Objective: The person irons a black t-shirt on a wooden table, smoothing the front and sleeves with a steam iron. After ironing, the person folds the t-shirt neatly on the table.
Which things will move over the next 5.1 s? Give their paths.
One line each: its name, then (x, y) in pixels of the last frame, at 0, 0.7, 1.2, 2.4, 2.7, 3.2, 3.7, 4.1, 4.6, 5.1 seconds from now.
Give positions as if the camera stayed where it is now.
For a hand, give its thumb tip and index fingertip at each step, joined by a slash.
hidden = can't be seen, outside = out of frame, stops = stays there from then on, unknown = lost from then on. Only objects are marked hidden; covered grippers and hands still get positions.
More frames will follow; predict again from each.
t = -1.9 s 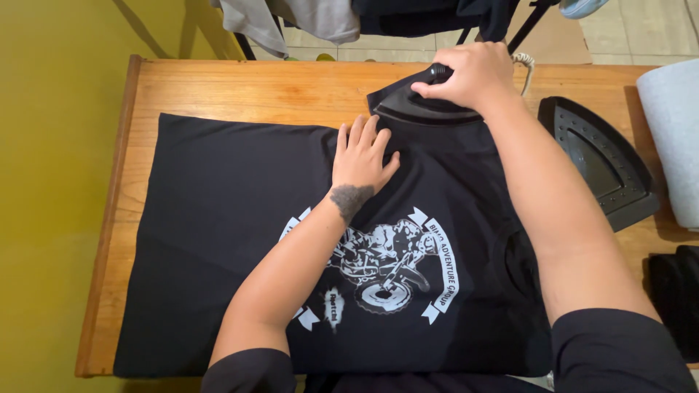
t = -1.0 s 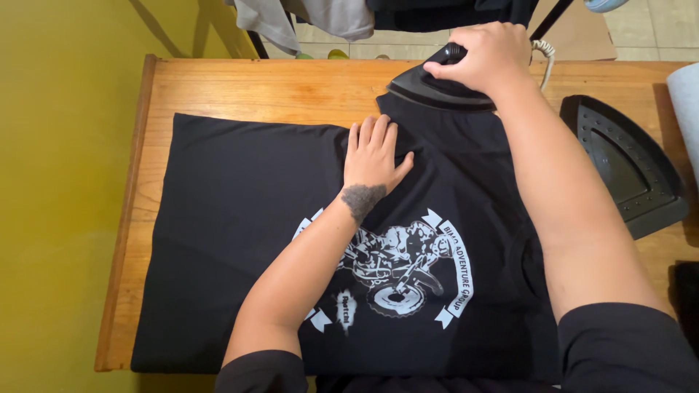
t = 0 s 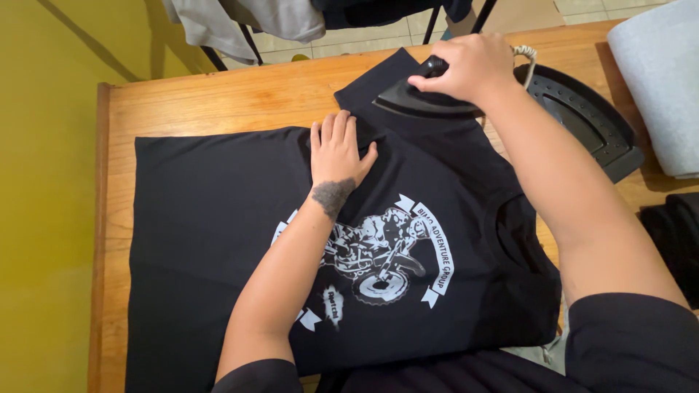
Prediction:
black clothes iron: (446, 90) (444, 92) (444, 101) (593, 131) (638, 226) stops
black t-shirt with motorcycle print: (336, 240) (336, 240) (336, 240) (336, 240) (336, 240) (332, 246) (339, 258) (343, 262) (347, 261) (351, 276)
left hand: (373, 144)/(351, 121) (372, 143)/(352, 120) (372, 143)/(352, 121) (377, 147)/(361, 114) (377, 152)/(377, 133) (344, 194)/(317, 155) (348, 198)/(320, 162) (340, 195)/(317, 170) (306, 288)/(283, 250) (234, 217)/(223, 191)
right hand: (413, 81)/(444, 70) (413, 86)/(449, 72) (415, 100)/(457, 81) (598, 80)/(630, 97) (529, 81)/(536, 85) (465, 105)/(468, 114) (480, 131)/(481, 111) (483, 233)/(477, 225) (466, 230)/(463, 221) (514, 239)/(499, 240)

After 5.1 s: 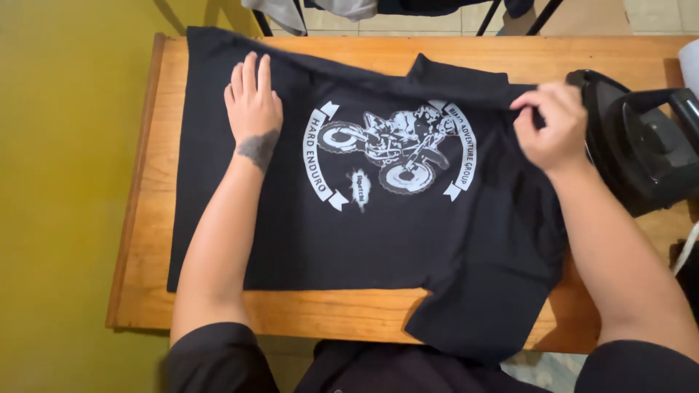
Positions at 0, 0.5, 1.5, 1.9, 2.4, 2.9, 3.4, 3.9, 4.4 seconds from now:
black t-shirt with motorcycle print: (369, 177) (372, 179) (373, 173) (367, 156) (368, 162) (368, 150) (372, 156) stops
left hand: (269, 95)/(264, 58) (266, 59)/(268, 56) (278, 150)/(280, 130) (264, 133)/(265, 118) (233, 180)/(241, 166) (260, 198)/(253, 170) (242, 197)/(247, 182) (198, 206)/(209, 187) (244, 214)/(250, 199)
right hand: (531, 107)/(517, 108) (492, 118)/(485, 121) (469, 155)/(470, 143) (495, 127)/(488, 120) (545, 145)/(536, 143) (507, 175)/(505, 164) (542, 172)/(533, 169) (528, 183)/(517, 181) (468, 206)/(470, 202)

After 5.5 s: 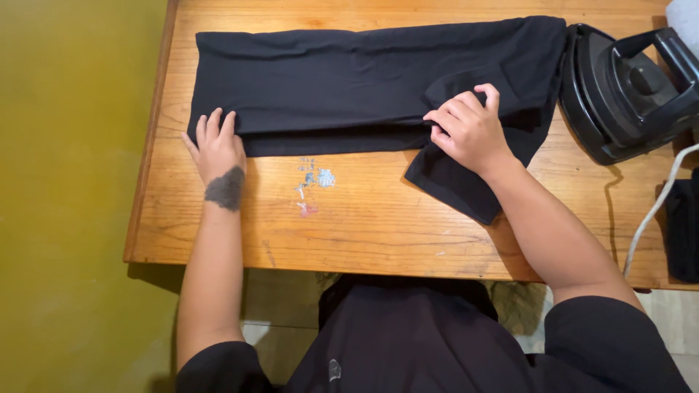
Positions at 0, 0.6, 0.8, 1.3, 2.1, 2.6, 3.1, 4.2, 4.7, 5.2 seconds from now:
black t-shirt with motorcycle print: (380, 93) (377, 97) (374, 98) (376, 103) (369, 78) (374, 74) (375, 76) (357, 87) (344, 87) (343, 93)
left hand: (232, 138)/(233, 116) (215, 151)/(229, 137) (205, 146)/(222, 136) (214, 164)/(229, 149) (193, 121)/(209, 104) (200, 131)/(209, 113) (203, 133)/(215, 118) (198, 140)/(183, 123) (192, 145)/(173, 121) (223, 164)/(216, 148)
right hand: (435, 122)/(431, 116) (434, 140)/(432, 130) (432, 140)/(432, 129) (434, 149)/(436, 138) (440, 98)/(442, 93) (433, 120)/(434, 115) (433, 122)/(435, 118) (222, 151)/(201, 125) (201, 129)/(183, 131) (226, 176)/(227, 166)

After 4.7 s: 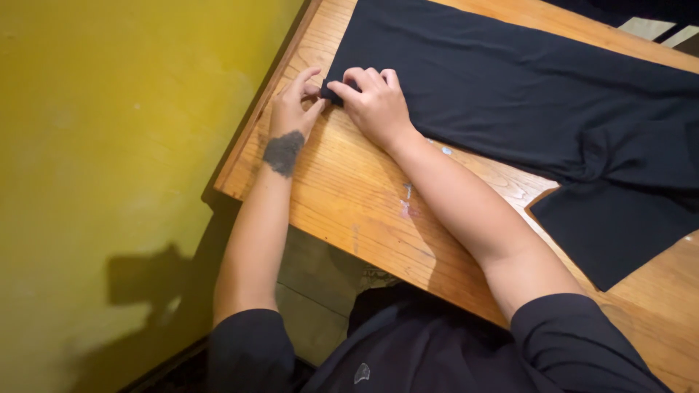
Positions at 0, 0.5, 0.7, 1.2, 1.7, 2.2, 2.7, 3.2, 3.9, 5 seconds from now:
black t-shirt with motorcycle print: (524, 107) (527, 114) (532, 113) (541, 111) (547, 109) (550, 99) (551, 106) (535, 102) (560, 100) (569, 89)
left hand: (325, 100)/(320, 70) (349, 133)/(351, 114) (326, 76)/(332, 72) (367, 18)/(350, 18) (359, 8)/(348, 10) outside (401, 82)/(389, 51) (435, 70)/(437, 37) (550, 135)/(565, 97) (587, 210)/(608, 173)
right hand: (349, 90)/(333, 86) (359, 150)/(363, 140) (351, 148)/(356, 139) (351, 146)/(351, 126) (344, 165)/(346, 115) (347, 165)/(350, 110) (409, 148)/(413, 114) (604, 155)/(622, 124) (606, 227)/(638, 180) (644, 212)/(666, 199)

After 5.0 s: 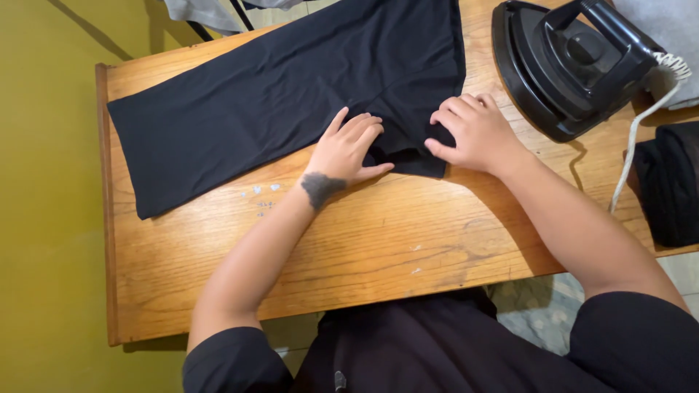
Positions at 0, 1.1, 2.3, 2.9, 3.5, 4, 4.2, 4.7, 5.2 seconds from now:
black t-shirt with motorcycle print: (304, 93) (305, 91) (305, 93) (317, 89) (317, 89) (316, 93) (317, 91) (321, 93) (315, 97)
left hand: (392, 166)/(382, 131) (357, 168)/(368, 160) (438, 90)/(435, 82) (468, 101)/(459, 98) (442, 182)/(435, 158) (429, 181)/(426, 181) (425, 196)/(420, 173) (367, 178)/(370, 169) (379, 186)/(375, 176)
right hand: (427, 142)/(436, 121) (439, 134)/(438, 117) (451, 108)/(460, 86) (467, 105)/(473, 89) (466, 94)/(465, 90) (459, 97)/(463, 92) (462, 98)/(463, 90) (415, 198)/(416, 176) (433, 178)/(455, 168)

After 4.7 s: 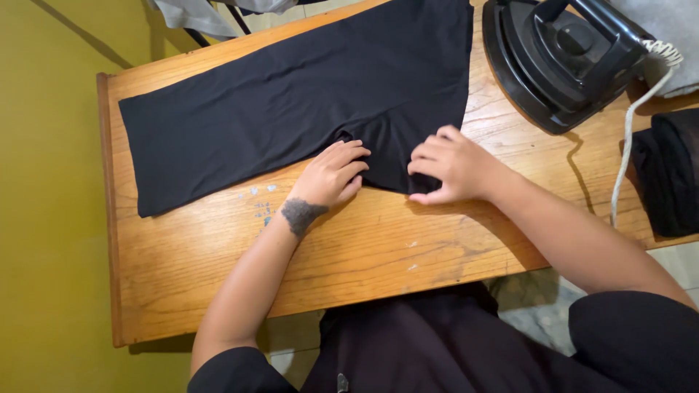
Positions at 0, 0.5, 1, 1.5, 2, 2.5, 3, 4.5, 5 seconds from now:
black t-shirt with motorcycle print: (315, 93) (310, 96) (312, 107) (326, 118) (310, 122) (310, 126) (310, 126) (298, 132) (302, 132)
left hand: (363, 175)/(366, 166) (374, 182)/(370, 173) (394, 190)/(401, 156) (322, 156)/(304, 120) (294, 163)/(253, 130) (298, 149)/(251, 115) (292, 130)/(258, 100) (258, 82)/(235, 85) (326, 107)/(309, 73)
right hand: (411, 193)/(411, 171) (428, 173)/(450, 162) (415, 138)/(425, 92) (381, 144)/(391, 101) (358, 154)/(367, 94) (336, 150)/(346, 94) (369, 72)/(386, 32) (337, 49)/(345, 44) (334, 55)/(349, 48)

